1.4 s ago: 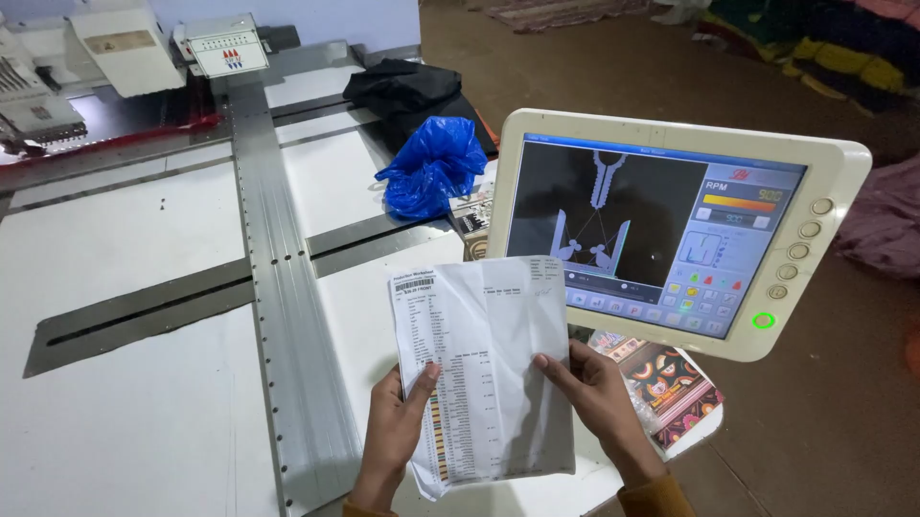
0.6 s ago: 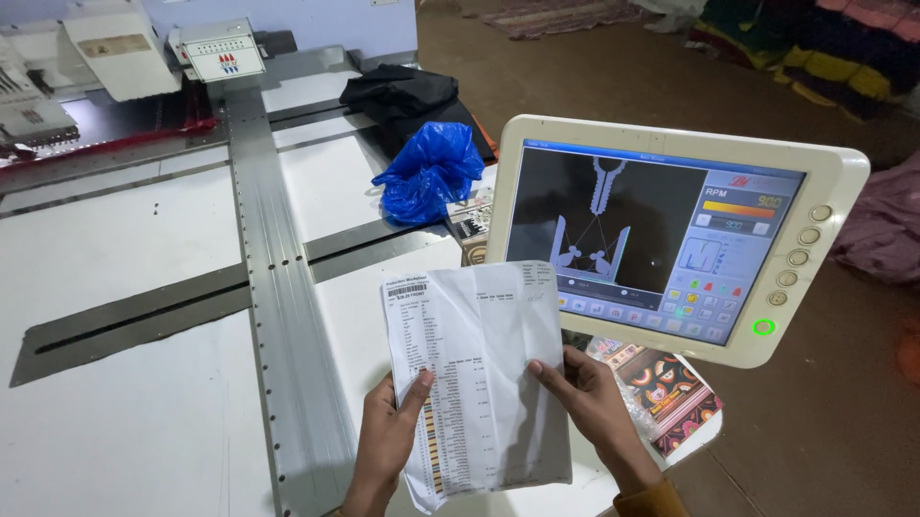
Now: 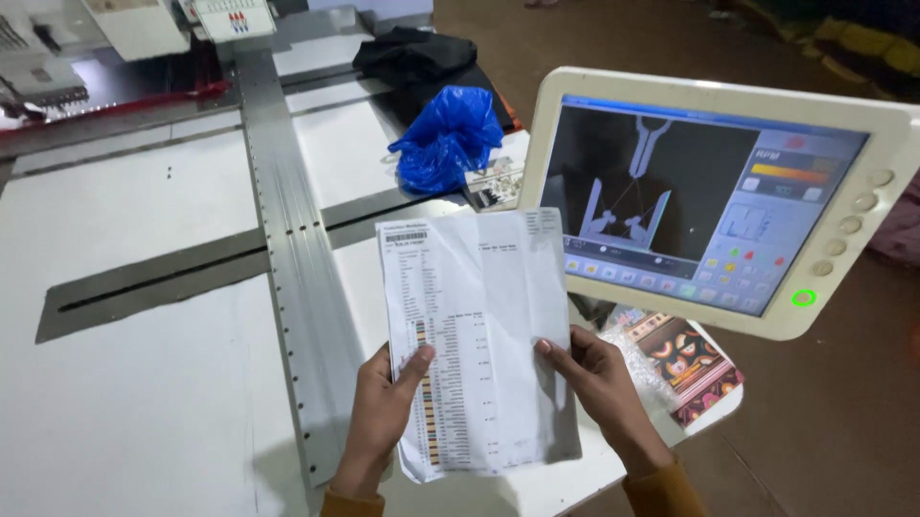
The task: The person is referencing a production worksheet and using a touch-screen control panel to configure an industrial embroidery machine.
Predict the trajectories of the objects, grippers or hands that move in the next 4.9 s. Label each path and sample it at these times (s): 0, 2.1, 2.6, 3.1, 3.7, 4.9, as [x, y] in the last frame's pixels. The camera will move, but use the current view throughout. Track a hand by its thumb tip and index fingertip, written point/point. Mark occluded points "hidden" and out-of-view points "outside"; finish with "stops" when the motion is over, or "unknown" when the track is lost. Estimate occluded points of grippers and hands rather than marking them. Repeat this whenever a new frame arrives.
white printed production worksheet: [479, 342] hidden [431, 342] [416, 330] [416, 319] [433, 316]
right hand: [543, 345]/[533, 341] [646, 350]/[678, 304] [632, 354]/[669, 304] [565, 339]/[589, 289] [547, 318]/[565, 266] [581, 316]/[597, 272]

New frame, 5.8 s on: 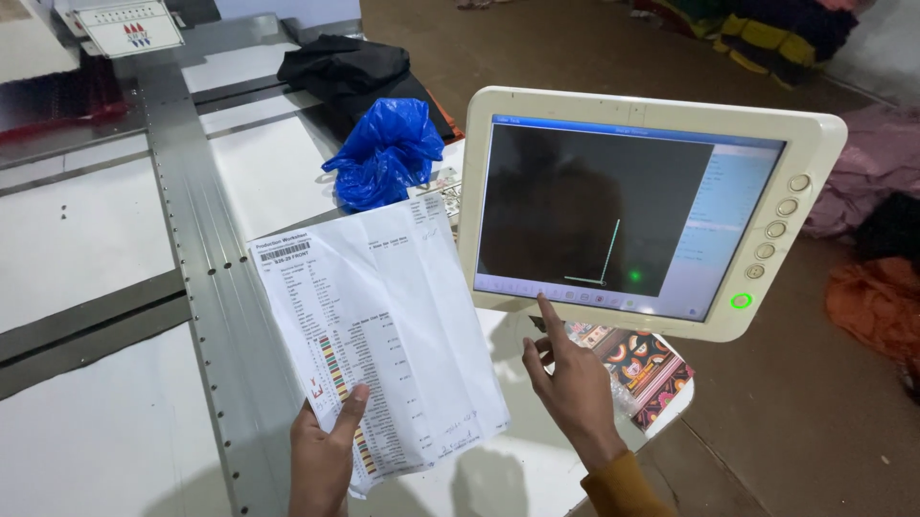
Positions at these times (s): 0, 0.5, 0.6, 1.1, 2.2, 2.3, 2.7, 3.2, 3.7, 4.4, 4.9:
white printed production worksheet: [382, 342] [377, 345] [376, 348] [380, 351] [377, 351] [377, 352] [371, 351] [371, 352] [376, 342] [373, 317] [360, 324]
left hand: [363, 388]/[357, 377] [359, 395]/[352, 389] [360, 396]/[354, 391] [364, 399]/[359, 395] [364, 400]/[357, 398] [363, 401]/[357, 396] [359, 400]/[351, 392] [358, 400]/[352, 389] [361, 391]/[356, 378] [359, 371]/[356, 355] [350, 376]/[344, 364]
right hand: [529, 346]/[543, 293] [521, 368]/[541, 301] [522, 366]/[542, 301] [527, 365]/[544, 299] [528, 369]/[542, 304] [530, 365]/[546, 298] [533, 360]/[543, 296] [533, 359]/[544, 296] [528, 370]/[541, 304] stops

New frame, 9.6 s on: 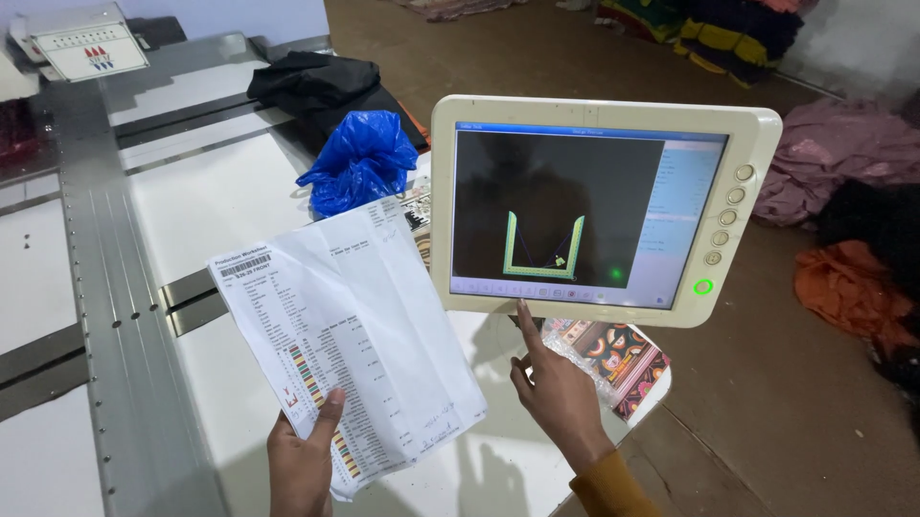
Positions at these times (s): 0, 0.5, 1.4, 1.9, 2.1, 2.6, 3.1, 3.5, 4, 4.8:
white printed production worksheet: [346, 342] [347, 342] [347, 343] [350, 343] [355, 342] [387, 359] [391, 376] [402, 369] stops
left hand: [340, 392]/[333, 381] [339, 393]/[333, 384] [339, 394]/[333, 382] [342, 394]/[335, 382] [347, 393]/[342, 379] [352, 388]/[350, 377] [299, 379]/[339, 369] [318, 382]/[352, 377] [367, 388]/[375, 376] [364, 385]/[366, 373]
right hand: [516, 365]/[525, 302] [515, 363]/[524, 300] [515, 362]/[526, 300] [525, 361]/[534, 304] [496, 349]/[496, 321] [452, 344]/[448, 342] [446, 355]/[440, 355] [458, 350]/[452, 344] [470, 360]/[466, 346] [462, 356]/[458, 345]

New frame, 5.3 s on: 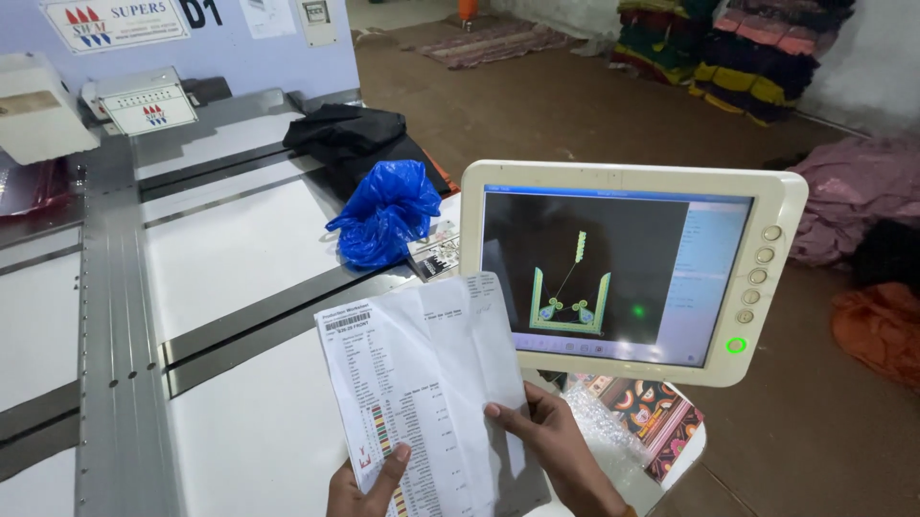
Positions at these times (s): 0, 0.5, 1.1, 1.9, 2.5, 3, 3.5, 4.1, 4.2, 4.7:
white printed production worksheet: [431, 414] [424, 403] [390, 396] stops
left hand: [405, 446]/[402, 443] [398, 445]/[394, 437] [364, 443]/[360, 436] [369, 440]/[365, 431] stops
right hand: [489, 407]/[484, 393] [487, 407]/[482, 399] [539, 389]/[540, 342] [540, 415]/[549, 349] [540, 419]/[554, 351] [544, 415]/[550, 347] [544, 423]/[551, 357] [553, 429]/[562, 362] [563, 429]/[573, 363] [551, 355]/[562, 304]

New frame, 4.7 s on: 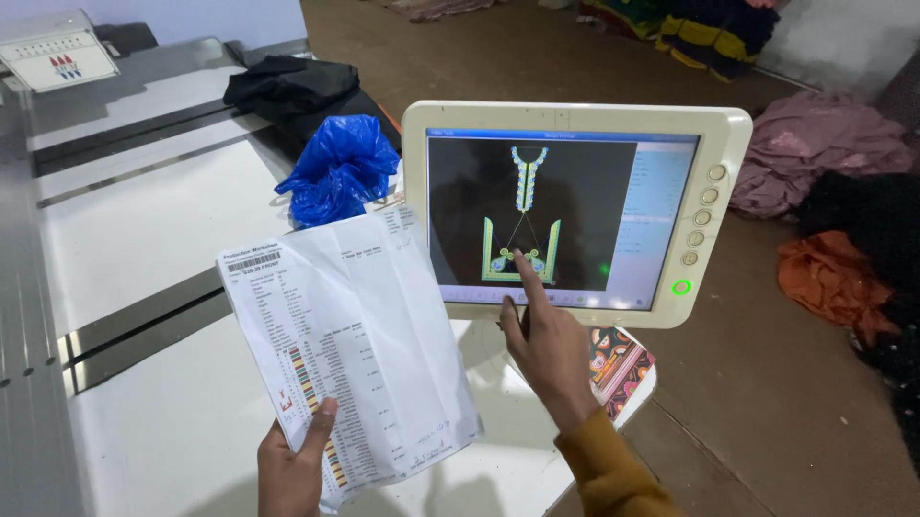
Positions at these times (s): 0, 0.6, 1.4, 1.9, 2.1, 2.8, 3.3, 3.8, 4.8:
white printed production worksheet: [351, 353] [349, 347] [347, 349] [340, 351] [334, 354] [328, 358] [370, 369] [380, 386] [327, 358]
left hand: [331, 403]/[328, 395] [334, 400]/[328, 403] [333, 402]/[325, 400] [328, 402]/[321, 405] [322, 403]/[314, 401] [311, 410]/[303, 408] [345, 413]/[341, 411] [353, 436]/[352, 427] [322, 419]/[316, 415]
right hand: [509, 305]/[519, 254] [502, 335]/[509, 299] [622, 345]/[649, 301] [546, 364]/[576, 314] [505, 364]/[526, 313] [497, 354]/[514, 306] [450, 371]/[443, 378] [446, 391]/[441, 385] [460, 356]/[457, 324]

